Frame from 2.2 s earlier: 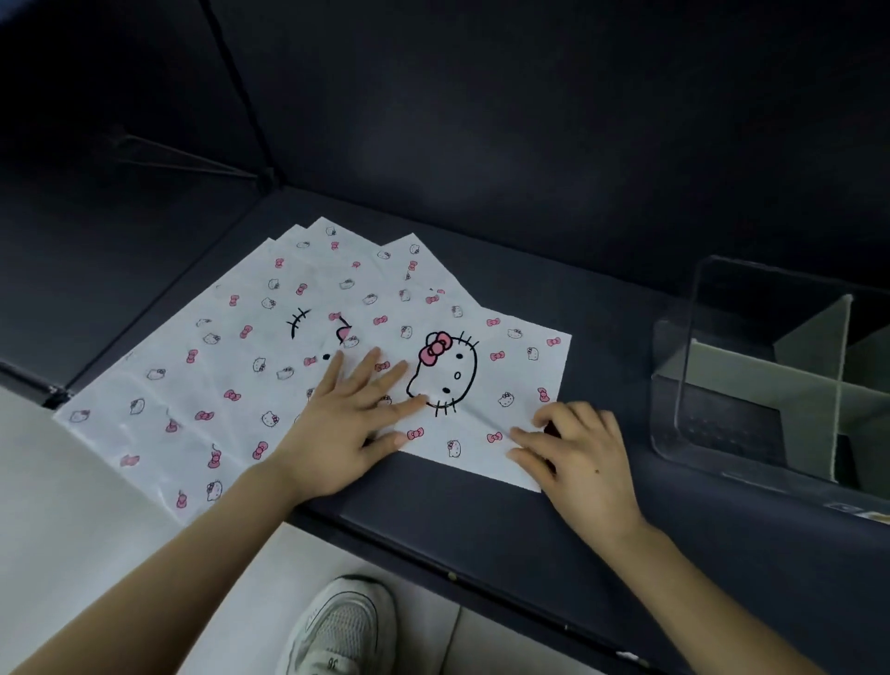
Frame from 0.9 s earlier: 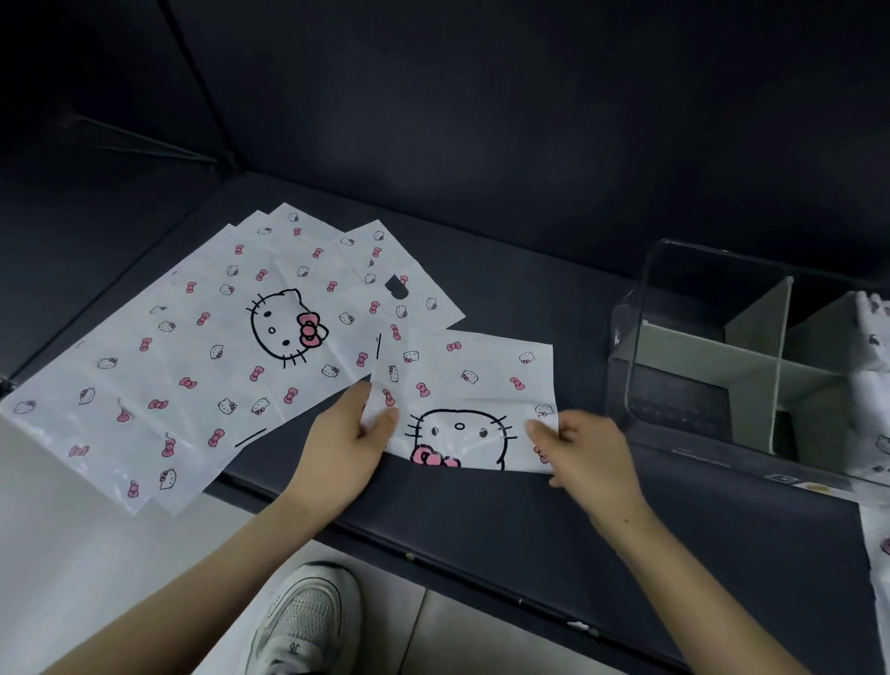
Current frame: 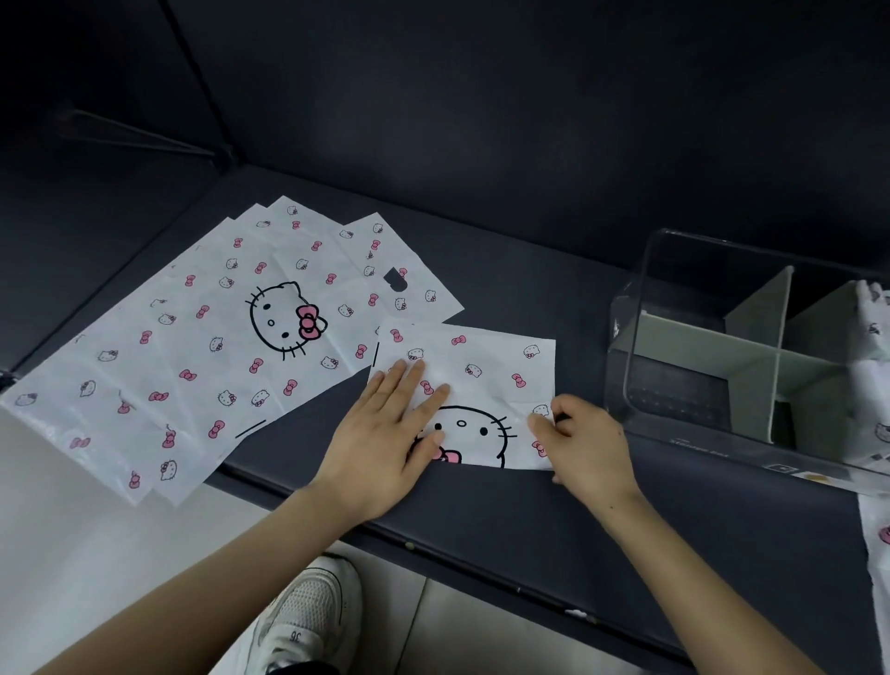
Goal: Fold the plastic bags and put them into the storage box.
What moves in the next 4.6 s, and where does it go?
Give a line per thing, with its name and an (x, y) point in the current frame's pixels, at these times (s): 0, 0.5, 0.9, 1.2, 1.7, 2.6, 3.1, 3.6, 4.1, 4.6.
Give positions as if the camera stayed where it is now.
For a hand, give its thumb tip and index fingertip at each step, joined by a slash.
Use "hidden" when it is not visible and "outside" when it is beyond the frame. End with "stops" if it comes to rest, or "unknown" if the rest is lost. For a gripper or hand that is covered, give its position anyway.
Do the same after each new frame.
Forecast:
white Hello Kitty plastic bag: (463, 398) (466, 396) (464, 395) (463, 395) (466, 391) (470, 415) (471, 417) (472, 419) (478, 431) (478, 434)
left hand: (438, 422)/(438, 386) (449, 427)/(443, 377) (462, 439)/(446, 375) (460, 440)/(446, 372) (433, 439)/(437, 390) (398, 370)/(382, 341) (464, 411)/(445, 370) (482, 435)/(454, 362) (472, 443)/(468, 371) (506, 503)/(510, 429)
right hand: (537, 415)/(552, 436) (541, 412)/(546, 424) (475, 435)/(500, 384) (555, 452)/(558, 404) (536, 437)/(534, 445) (541, 413)/(575, 437) (547, 412)/(577, 437) (507, 425)/(510, 409) (530, 447)/(547, 416) (536, 462)/(542, 468)

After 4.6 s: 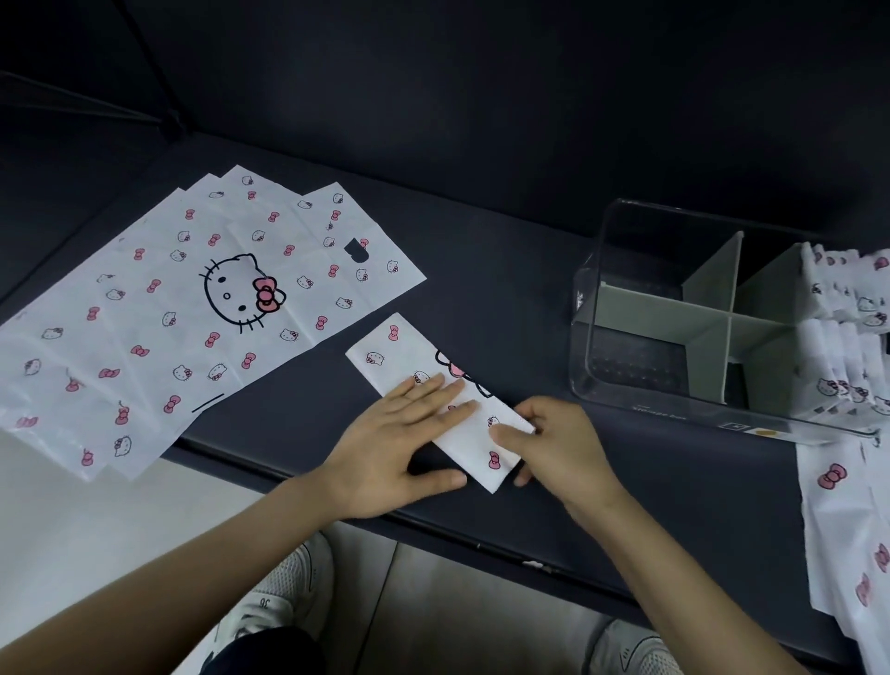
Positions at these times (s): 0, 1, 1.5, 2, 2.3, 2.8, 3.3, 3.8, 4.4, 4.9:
white Hello Kitty plastic bag: (439, 401) (435, 379) (428, 392) (429, 391) (432, 389) (430, 387) (444, 413) (712, 377) outside (869, 372)
left hand: (466, 465)/(471, 395) (422, 387)/(437, 387) (404, 396)/(396, 377) (427, 403)/(424, 362) (433, 413)/(422, 363) (441, 401)/(410, 368) (443, 349)/(426, 327) (676, 311)/(688, 307) (873, 385)/(846, 369) (841, 381)/(823, 366)
right hand: (496, 425)/(502, 431) (464, 381)/(463, 397) (453, 382)/(461, 398) (451, 374)/(457, 390) (484, 401)/(508, 393) (455, 404)/(470, 401) (480, 423)/(479, 378) (742, 384)/(702, 364) outside outside/(863, 359)

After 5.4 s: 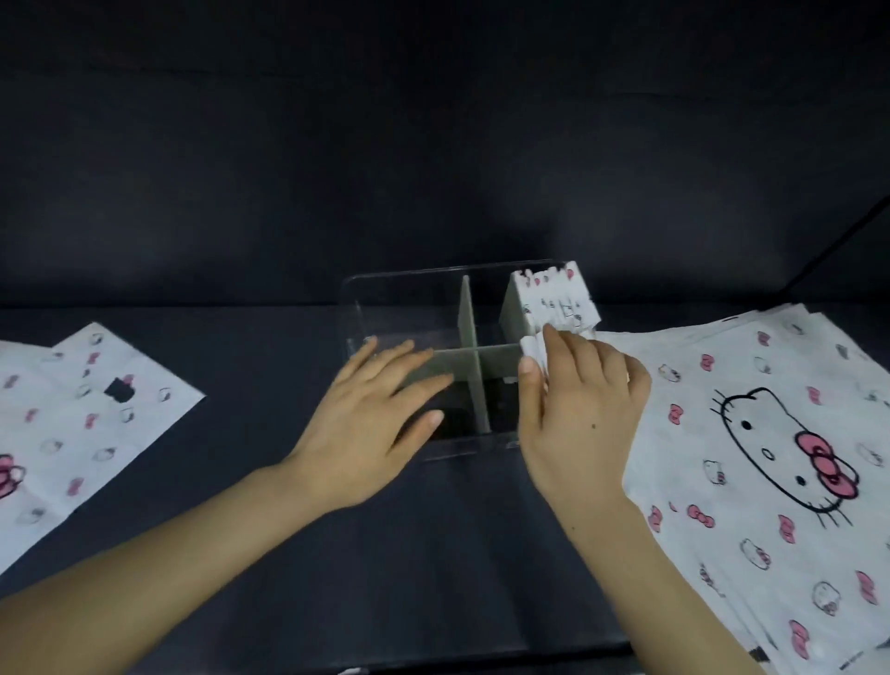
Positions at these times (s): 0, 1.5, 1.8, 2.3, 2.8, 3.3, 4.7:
white Hello Kitty plastic bag: (63, 438) (49, 520) (30, 510) (128, 499) (141, 521) (163, 518) (139, 532)
left hand: (436, 410)/(439, 383) (157, 619)/(174, 524) (94, 513)/(155, 542) (84, 524)/(104, 517) (99, 526)/(100, 504) (170, 545)/(181, 500) (157, 580)/(173, 524)
right hand: (537, 353)/(550, 335) (231, 539)/(236, 559) (180, 449)/(181, 476) (275, 479)/(292, 424) (311, 457)/(324, 476) (293, 454)/(318, 472) (284, 535)/(297, 539)

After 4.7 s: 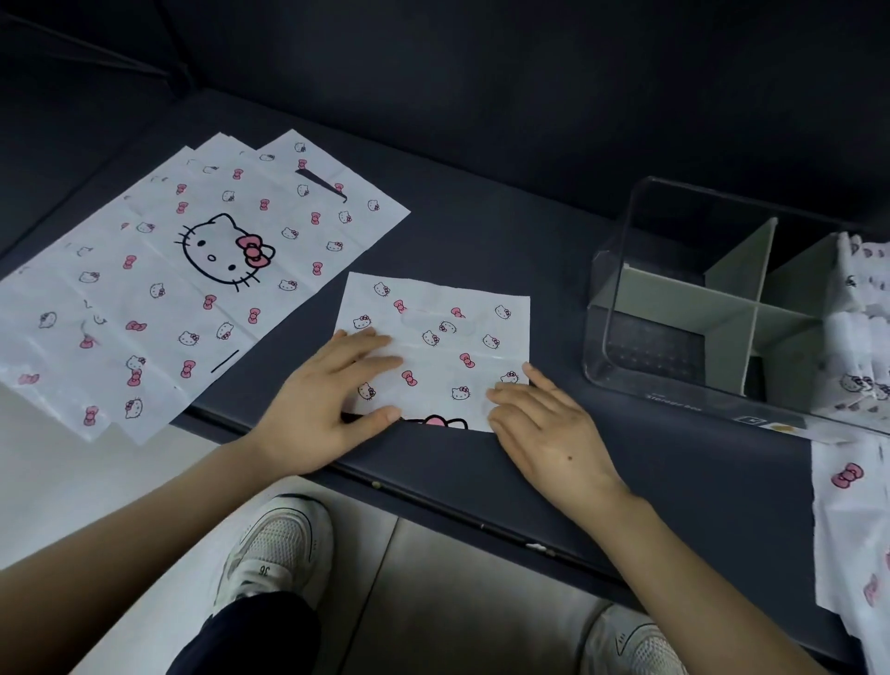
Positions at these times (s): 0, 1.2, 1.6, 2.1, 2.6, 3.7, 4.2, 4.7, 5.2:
white Hello Kitty plastic bag: (435, 355) (441, 357) (440, 357) (440, 359) (438, 358) (436, 371) (447, 342) (452, 359) (432, 370)
left hand: (403, 401)/(399, 359) (360, 318)/(339, 330) (358, 317)/(341, 312) (432, 366)/(406, 321) (438, 376)/(413, 314) (468, 433)/(478, 368) (437, 358)/(469, 371) (441, 375)/(460, 356) (407, 389)/(410, 357)
right hand: (496, 409)/(499, 417) (514, 342)/(512, 355) (512, 338)/(515, 357) (508, 339)/(513, 352) (492, 367)/(494, 342) (495, 413)/(497, 375) (471, 367)/(473, 358) (475, 378)/(477, 391) (460, 378)/(467, 389)

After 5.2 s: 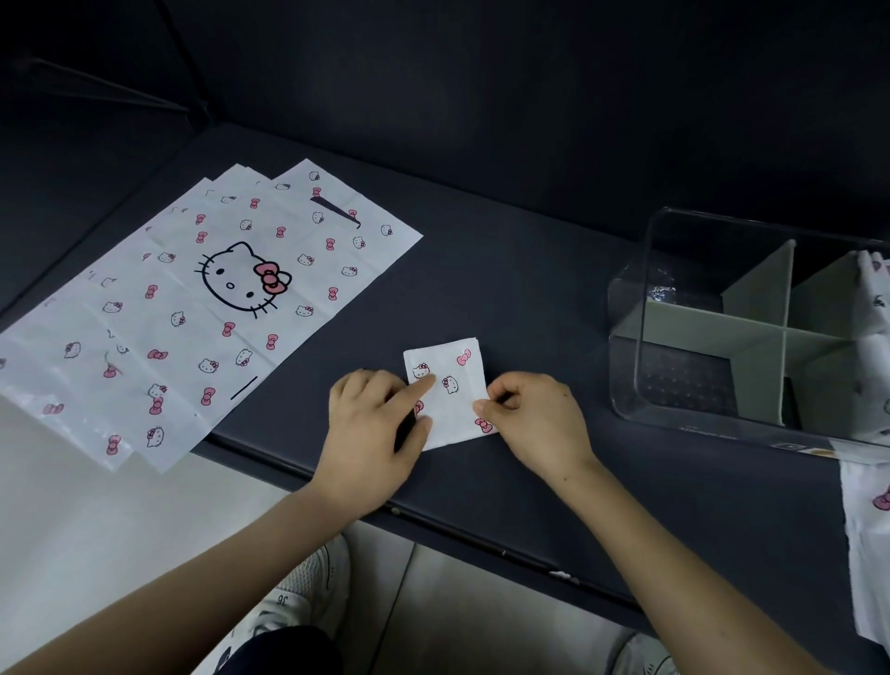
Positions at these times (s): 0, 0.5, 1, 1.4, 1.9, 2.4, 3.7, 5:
white Hello Kitty plastic bag: (449, 392) (447, 392) (455, 386) (451, 385) (486, 415) (818, 386) outside hidden
left hand: (425, 413)/(427, 379) (436, 421)/(443, 369) (457, 425)/(442, 373) (458, 423)/(438, 370) (483, 353)/(476, 336) (767, 334)/(767, 349) outside (333, 325)/(294, 293)
right hand: (477, 400)/(485, 412) (473, 390)/(486, 400) (504, 397)/(527, 371) (497, 399)/(493, 395) (530, 425)/(537, 383) (853, 399)/(831, 382) outside (495, 392)/(501, 365)

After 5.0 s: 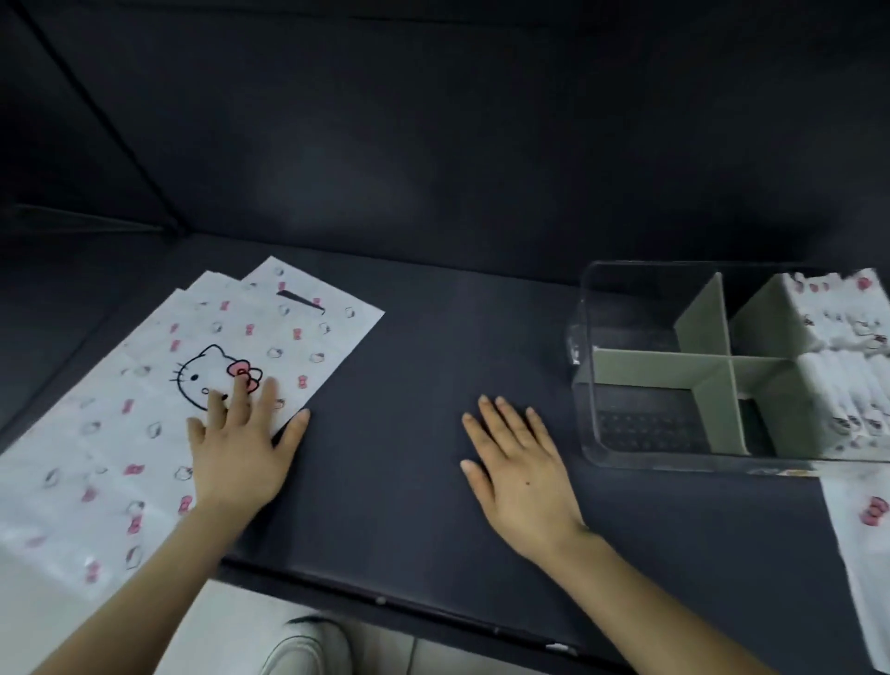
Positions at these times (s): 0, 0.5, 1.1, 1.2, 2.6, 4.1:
white Hello Kitty plastic bag: (218, 385) (356, 423) (406, 411) (409, 412) (418, 441) (422, 436)
left hand: (305, 413)/(269, 384) (323, 492)/(346, 458) (405, 532)/(407, 457) (408, 504)/(411, 458) (328, 477)/(301, 429) (412, 485)/(396, 421)
right hand: (469, 456)/(475, 426) (441, 479)/(440, 445) (464, 485)/(465, 499) (461, 475)/(463, 487) (484, 449)/(508, 474) (492, 479)/(502, 426)

